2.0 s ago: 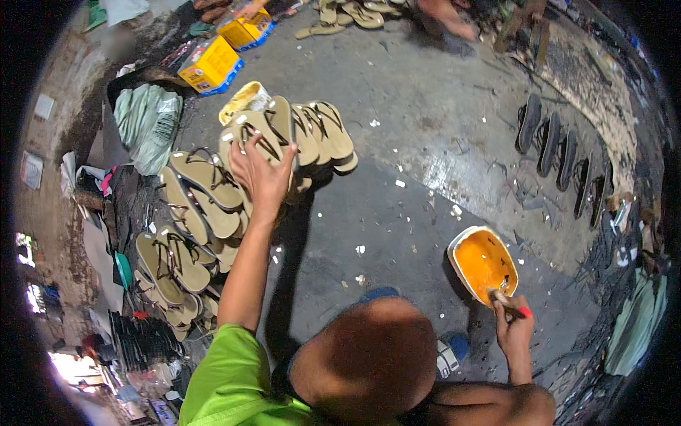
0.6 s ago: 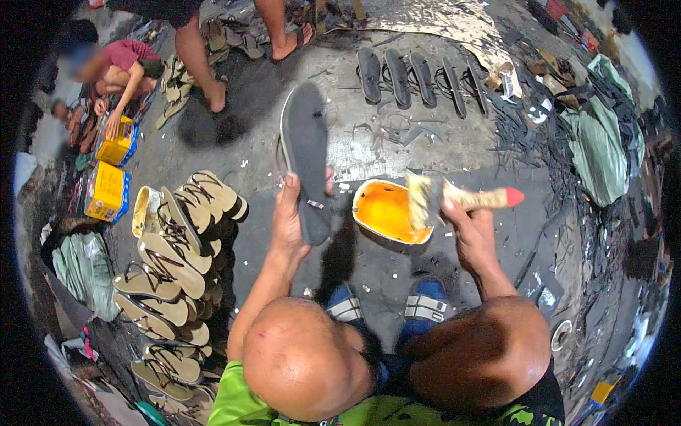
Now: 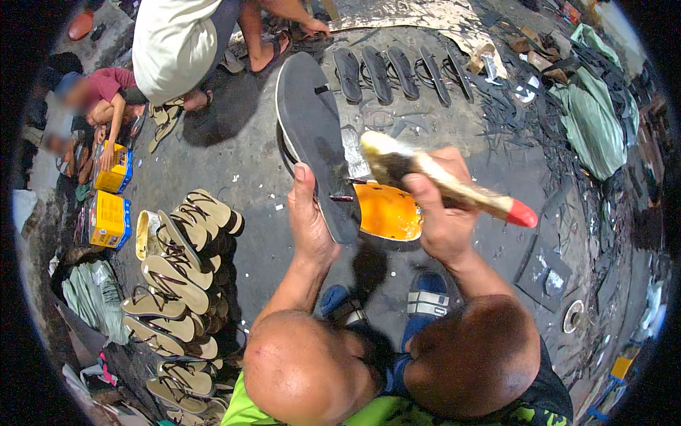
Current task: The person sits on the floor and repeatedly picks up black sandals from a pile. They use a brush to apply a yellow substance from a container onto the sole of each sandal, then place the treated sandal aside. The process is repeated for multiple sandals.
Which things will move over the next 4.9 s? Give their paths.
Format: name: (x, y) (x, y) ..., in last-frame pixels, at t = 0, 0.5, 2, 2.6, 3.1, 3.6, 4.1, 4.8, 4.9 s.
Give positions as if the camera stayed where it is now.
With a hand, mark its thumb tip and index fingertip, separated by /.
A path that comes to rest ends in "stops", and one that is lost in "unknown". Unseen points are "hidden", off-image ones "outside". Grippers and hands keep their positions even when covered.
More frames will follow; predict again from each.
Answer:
wooden brush with red tip: (445, 181) (420, 148) (381, 247) (458, 175) (437, 207) (436, 205) (445, 229) (451, 239) (460, 218)
tan flip-flop with black sole: (316, 147) (346, 178) (306, 175) (297, 138) (319, 81) (326, 82) stops
tan flip-flop with black sole: (178, 241) (178, 241) (178, 241) (178, 241) (178, 241) (175, 232) (283, 226) (226, 210) (231, 184)
tan flip-flop with black sole: hidden hidden hidden hidden hidden hidden (278, 200) (262, 212) (262, 212)
left hand: (294, 171)/(334, 153) (316, 194)/(347, 176) (277, 174)/(316, 166) (289, 146)/(305, 146) (317, 86)/(329, 95) (197, 240)/(169, 249) (292, 281)/(281, 253) (227, 227)/(235, 210) (216, 202)/(240, 175)
right hand: (399, 182)/(401, 166) (373, 150)/(381, 134) (359, 261)/(354, 248) (443, 173)/(443, 171) (419, 217)/(420, 207) (416, 215)/(416, 204) (430, 238)/(432, 230) (440, 244)/(442, 240) (438, 224)/(437, 219)

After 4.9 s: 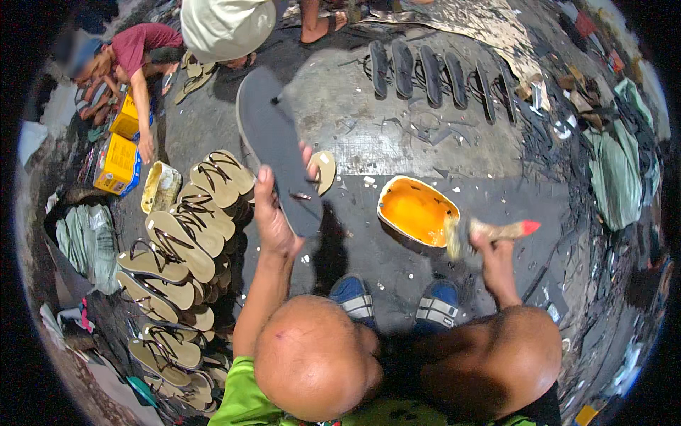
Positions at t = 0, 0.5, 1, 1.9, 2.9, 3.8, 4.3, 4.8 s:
wooden brush with red tip: (492, 232) (454, 182) (456, 234) (487, 181) (473, 214) (500, 222) (441, 204) (478, 235)
tan flip-flop with black sole: (278, 151) (382, 118) (367, 136) (423, 184) (343, 170) (346, 72) stops
tan flip-flop with black sole: (321, 173) (321, 173) (321, 173) (321, 173) (321, 173) (321, 173) (321, 173) (298, 183)
left hand: (255, 168)/(284, 144) (346, 152)/(387, 144) (335, 148)/(372, 134) (396, 200)/(417, 190) (316, 162)/(353, 164) (335, 73)/(343, 78) (298, 170)/(279, 155) (308, 214)/(290, 190)
right hand: (471, 234)/(469, 229) (428, 181)/(422, 175) (425, 240)/(420, 225) (445, 183)/(456, 167) (438, 222)/(438, 207) (487, 218)/(487, 217) (438, 210)/(441, 202) (460, 238)/(465, 232)

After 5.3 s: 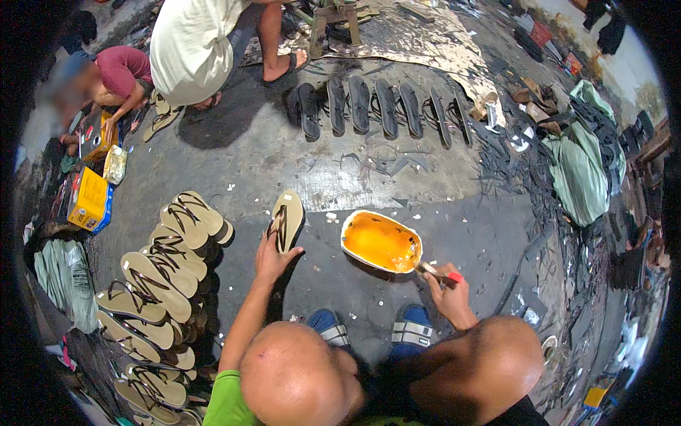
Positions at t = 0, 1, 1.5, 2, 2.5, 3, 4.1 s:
wooden brush with red tip: (436, 273) (424, 211) (433, 259) (468, 197) (437, 210) (457, 191) (457, 219)
tan flip-flop with black sole: (284, 224) (354, 172) (345, 179) (372, 190) (381, 217) (381, 224) (272, 193)
left hand: (295, 249)/(276, 228) (324, 183)/(354, 172) (317, 183)/(350, 176) (338, 220)/(366, 205) (349, 223)/(378, 213) (344, 228)/(378, 226) (267, 212)/(273, 207)
right hand: (428, 277)/(430, 271) (393, 212)/(391, 202) (409, 277)/(400, 265) (442, 182)/(434, 182) (404, 208)/(407, 193) (417, 195)/(422, 175) (442, 220)/(441, 215)

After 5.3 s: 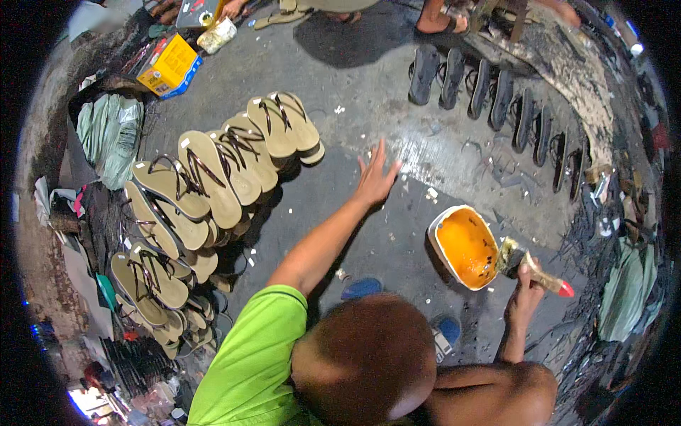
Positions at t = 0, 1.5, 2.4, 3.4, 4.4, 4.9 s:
wooden brush with red tip: (534, 273) (510, 312) (506, 298) (564, 278) (499, 294) (532, 278)
tan flip-flop with black sole: (297, 120) (409, 185) (517, 199) (522, 256) (487, 223) (396, 173)
left hand: (395, 168)/(376, 144) (388, 180)/(398, 185) (479, 175)/(500, 172) (484, 234)/(500, 234) (469, 185)/(501, 215) (376, 202)/(387, 206)
right hand: (524, 265)/(526, 256) (493, 309)/(497, 298) (478, 304)/(482, 289) (545, 258)/(553, 250) (479, 280)/(485, 275) (519, 271)/(522, 261)

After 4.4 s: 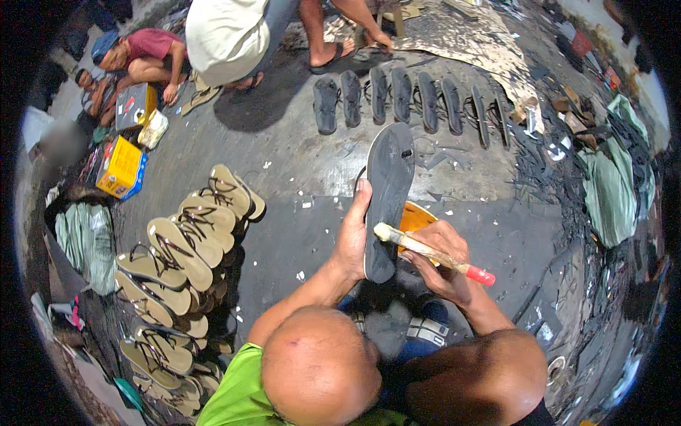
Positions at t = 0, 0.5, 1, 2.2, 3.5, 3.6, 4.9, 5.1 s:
wooden brush with red tip: (432, 253) (479, 229) (475, 232) (450, 262) (446, 221) (453, 216) (467, 218) (509, 197)
tan flip-flop with black sole: (386, 200) (311, 197) (293, 110) (308, 110) stops
tan flip-flop with black sole: (229, 190) (229, 190) (229, 190) (312, 226) (381, 158) (398, 167) (413, 214) (419, 209)
tan flip-flop with black sole: (251, 198) (251, 198) (251, 198) (295, 217) (319, 219) stops
left hand: (359, 178)/(405, 190) (316, 230)/(330, 230) (302, 128)/(304, 130) (312, 262)/(293, 244) (367, 165)/(396, 171) (382, 180)/(401, 184) (387, 218)/(411, 214) (377, 214)/(411, 209)
right hand: (407, 250)/(408, 243) (461, 229)/(464, 220) (461, 234)/(462, 231) (445, 266)/(453, 263) (425, 218)/(417, 209) (427, 221)/(427, 211) (437, 216)/(441, 204) (474, 187)/(479, 179)

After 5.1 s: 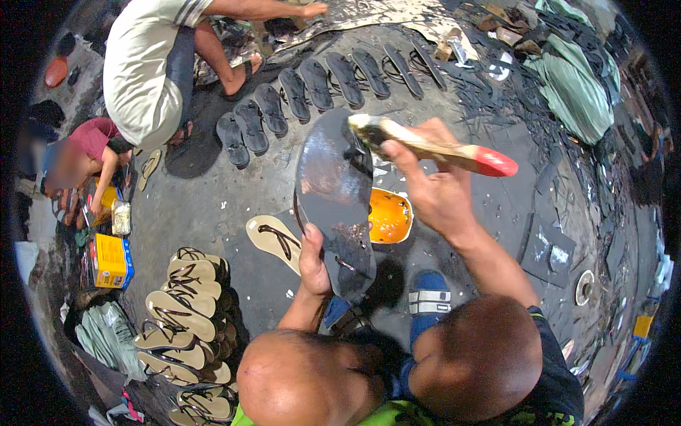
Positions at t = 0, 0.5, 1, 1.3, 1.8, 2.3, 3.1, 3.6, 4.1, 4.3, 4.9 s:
wooden brush with red tip: (431, 148) (381, 237) (423, 191) (428, 160) (499, 122) (382, 208) (392, 187) (397, 198) (408, 136) (401, 159) (405, 162)
tan flip-flop with black sole: (336, 202) (314, 190) (291, 167) (357, 112) (454, 107) stops
tan flip-flop with black sole: (276, 242) (276, 242) (276, 242) (276, 242) (261, 240) (280, 234) (283, 174) (289, 173) (330, 194) (321, 189) (319, 193)
left hand: (301, 223)/(341, 200) (281, 199)/(324, 180) (291, 176)/(290, 156) (334, 186)/(325, 169) (296, 260)/(263, 246) (295, 252)/(277, 241) (270, 184)/(306, 158) (269, 195)/(313, 167) (324, 222)/(346, 207) (305, 217)/(338, 196) (289, 213)/(339, 194)
right hand: (384, 155)/(388, 144) (354, 248)/(347, 233) (408, 192)/(403, 177) (408, 164)/(421, 148) (492, 118)/(498, 117) (383, 213)/(389, 201) (374, 206)/(373, 194) (367, 207)/(367, 192) (368, 145)/(370, 135) (365, 165)/(365, 155) (372, 166)/(376, 160)

